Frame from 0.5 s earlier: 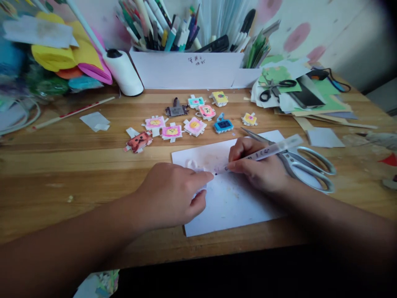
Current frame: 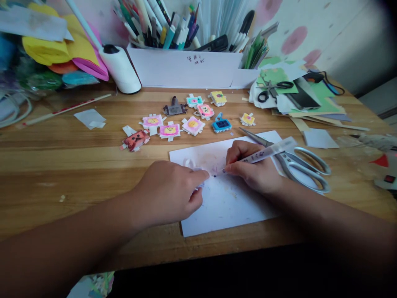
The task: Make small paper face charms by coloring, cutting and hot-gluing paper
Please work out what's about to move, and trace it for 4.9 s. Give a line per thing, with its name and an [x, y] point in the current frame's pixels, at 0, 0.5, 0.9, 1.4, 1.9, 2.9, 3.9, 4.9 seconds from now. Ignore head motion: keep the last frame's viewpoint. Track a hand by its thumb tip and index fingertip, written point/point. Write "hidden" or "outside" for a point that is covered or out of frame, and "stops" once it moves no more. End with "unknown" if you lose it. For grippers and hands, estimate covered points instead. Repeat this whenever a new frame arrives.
light purple marker: [258, 156] [257, 157] [257, 157] [258, 156] [293, 152] [258, 176] [247, 173] [247, 172]
purple marker cap: [198, 186] [198, 188] [197, 188] [184, 174] [170, 159] [182, 186] hidden hidden
left hand: [197, 189]/[203, 181] [196, 190]/[204, 181] [195, 191]/[203, 182] [195, 190]/[204, 182] [178, 161]/[186, 152] [184, 188]/[192, 188] [185, 191]/[188, 194] [185, 191]/[195, 191]
right hand: [223, 168]/[233, 169] [224, 168]/[233, 170] [224, 167]/[234, 168] [224, 166]/[234, 167] [252, 148]/[259, 145] [220, 178]/[230, 177] [211, 180]/[222, 181] [212, 176]/[223, 179]

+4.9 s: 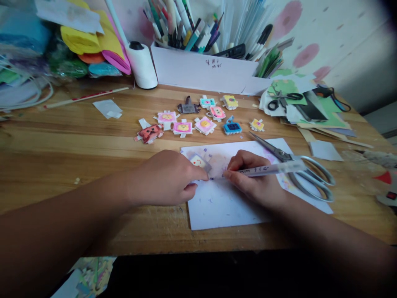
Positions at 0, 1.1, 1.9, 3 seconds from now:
light purple marker: [259, 171] [259, 174] [386, 176] [280, 193]
purple marker cap: hidden hidden [187, 147] [215, 185]
lavender paper face charm: [198, 162] [198, 162] [203, 166] [210, 161]
left hand: [195, 185]/[203, 187] [193, 185]/[204, 186] [201, 156]/[204, 151] [220, 200]/[203, 182]
right hand: [224, 173]/[234, 177] [223, 173]/[233, 177] [351, 170]/[321, 151] [266, 185]/[267, 192]

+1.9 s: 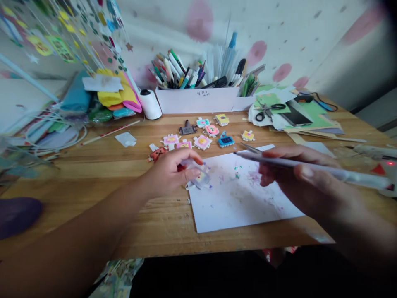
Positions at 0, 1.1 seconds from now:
light purple marker: [307, 168] [253, 189]
purple marker cap: [187, 163] [208, 189]
left hand: [198, 168]/[201, 165] [211, 199]/[200, 188]
right hand: [289, 167]/[273, 156] [241, 184]/[245, 190]

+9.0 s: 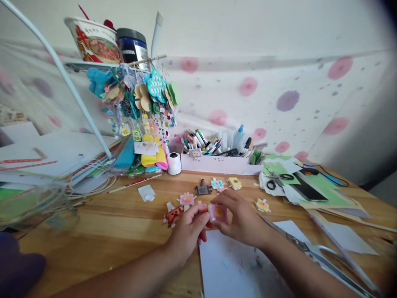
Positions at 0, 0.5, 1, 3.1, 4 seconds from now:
pink paper charm with yellow face: [218, 213] [209, 205] [210, 207] [219, 208] [219, 208]
left hand: [210, 212]/[210, 216] [207, 207]/[206, 207] [205, 207]/[205, 208] [224, 259]/[227, 264] [230, 278]/[216, 288]
right hand: [217, 223]/[211, 207] [215, 215]/[211, 195] [215, 217]/[212, 198] outside [271, 219]/[267, 221]

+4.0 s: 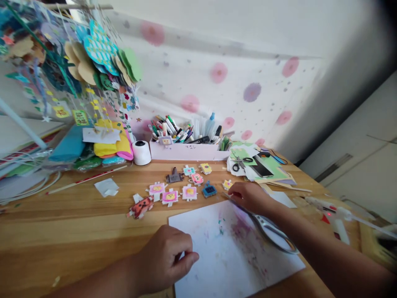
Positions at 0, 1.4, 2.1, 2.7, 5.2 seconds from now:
left hand: [197, 251]/[183, 263] [192, 244]/[194, 245] [195, 251]/[194, 249] [188, 242]/[187, 248] [205, 188]/[203, 186]
right hand: [234, 196]/[231, 198] [248, 178]/[249, 180] [217, 167]/[217, 169] [234, 221]/[236, 222] unknown

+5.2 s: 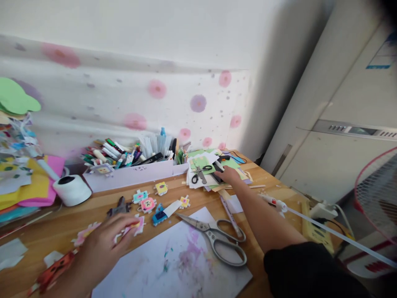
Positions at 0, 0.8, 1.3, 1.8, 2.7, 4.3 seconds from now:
black rectangular sheet: hidden [214, 177] [232, 176] [236, 178] stops
white tissue: [194, 180] [194, 180] [194, 180] [194, 180] [217, 171] [167, 273]
light green paper sheet: [202, 164] [202, 164] [202, 164] [202, 164] [205, 163] [201, 188]
left hand: [139, 225]/[142, 221] [135, 241]/[139, 237] [135, 240]/[139, 238] [135, 240]/[139, 239] [132, 238]/[138, 239] [108, 262]/[136, 254]

